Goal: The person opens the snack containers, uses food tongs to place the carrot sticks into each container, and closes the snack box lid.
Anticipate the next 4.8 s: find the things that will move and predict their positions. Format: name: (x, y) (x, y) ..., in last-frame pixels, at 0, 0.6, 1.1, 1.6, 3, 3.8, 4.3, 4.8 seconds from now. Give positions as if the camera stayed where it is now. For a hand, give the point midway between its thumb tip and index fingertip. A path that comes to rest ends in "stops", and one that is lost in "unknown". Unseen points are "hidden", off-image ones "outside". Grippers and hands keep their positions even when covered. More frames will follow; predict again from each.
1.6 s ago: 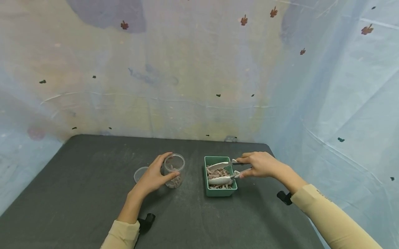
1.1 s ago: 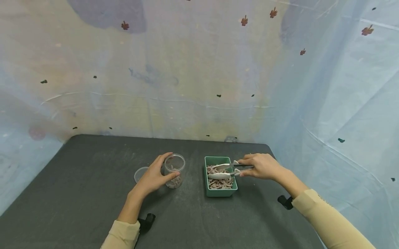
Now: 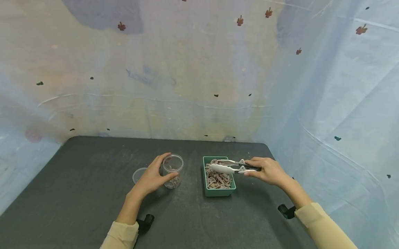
white-tipped metal food tongs: (237, 167) (238, 164) (237, 161) (230, 157) (202, 155) (196, 161) (198, 160) (215, 158)
bunch of brownish snack sticks: (215, 164) (216, 159) (214, 155) (208, 150) (177, 150) (172, 159) hidden hidden
right hand: (243, 169) (244, 167) (243, 165) (236, 160) (208, 157) (201, 164) (204, 163) (220, 161)

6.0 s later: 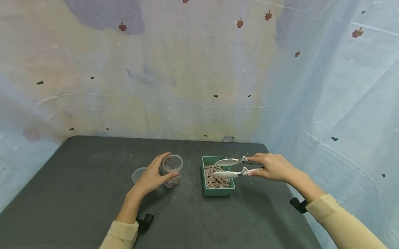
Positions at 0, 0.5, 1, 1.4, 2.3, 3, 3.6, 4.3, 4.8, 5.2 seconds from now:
white-tipped metal food tongs: (241, 166) (240, 169) (238, 168) (238, 169) (241, 171) (241, 167) (238, 160) (233, 155) (223, 151) (214, 149)
bunch of brownish snack sticks: hidden hidden hidden (217, 174) (219, 173) (217, 168) (213, 159) (207, 154) (197, 150) (187, 150)
right hand: (245, 168) (244, 170) (240, 169) (241, 170) (245, 173) (246, 169) (244, 164) (239, 159) (229, 155) (220, 154)

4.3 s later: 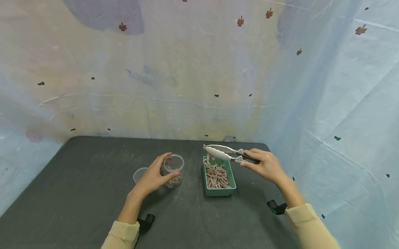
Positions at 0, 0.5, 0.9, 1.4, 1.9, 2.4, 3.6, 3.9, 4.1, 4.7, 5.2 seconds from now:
white-tipped metal food tongs: (234, 155) (224, 151) (215, 149) (203, 151) (197, 156) (196, 159) (229, 159) (236, 162) (238, 166) (239, 172) (235, 171)
bunch of brownish snack sticks: (208, 154) (198, 150) (188, 150) (176, 153) (172, 160) (171, 165) hidden hidden hidden hidden hidden
right hand: (240, 159) (230, 155) (221, 154) (208, 154) (203, 159) (202, 162) (232, 162) (239, 166) (242, 168) (241, 173) (237, 171)

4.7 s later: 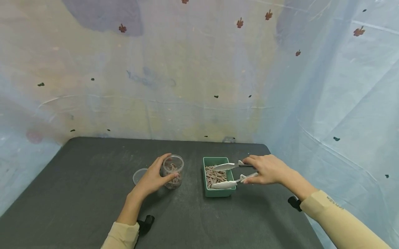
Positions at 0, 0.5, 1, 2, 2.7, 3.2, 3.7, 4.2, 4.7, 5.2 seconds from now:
white-tipped metal food tongs: (239, 173) (235, 172) (233, 172) (233, 174) (236, 174) (238, 172) (239, 168) (237, 163) (229, 158) (217, 155)
bunch of brownish snack sticks: hidden hidden hidden (214, 174) (213, 172) (214, 168) (215, 161) (212, 154) (204, 149) (191, 148)
right hand: (241, 173) (237, 172) (234, 172) (236, 176) (239, 177) (241, 177) (242, 173) (240, 169) (232, 163) (220, 160)

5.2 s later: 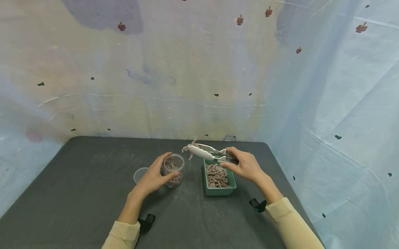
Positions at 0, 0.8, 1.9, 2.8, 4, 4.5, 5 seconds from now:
white-tipped metal food tongs: (218, 154) (201, 159) (201, 161) (227, 160) (234, 169) (231, 166) (230, 164)
bunch of brownish snack sticks: (191, 147) (176, 155) hidden hidden hidden hidden hidden
right hand: (220, 159) (204, 162) (204, 164) (230, 164) (236, 169) (232, 165) (230, 164)

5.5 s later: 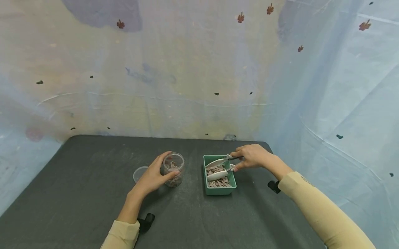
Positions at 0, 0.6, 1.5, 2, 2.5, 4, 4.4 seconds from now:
white-tipped metal food tongs: (229, 165) (230, 167) (234, 169) (237, 168) (238, 165) (231, 153) (224, 152)
bunch of brownish snack sticks: hidden (214, 171) (214, 172) (215, 168) (217, 164) (208, 151) (200, 150)
right hand: (230, 164) (232, 167) (237, 171) (242, 169) (243, 167) (236, 157) (229, 156)

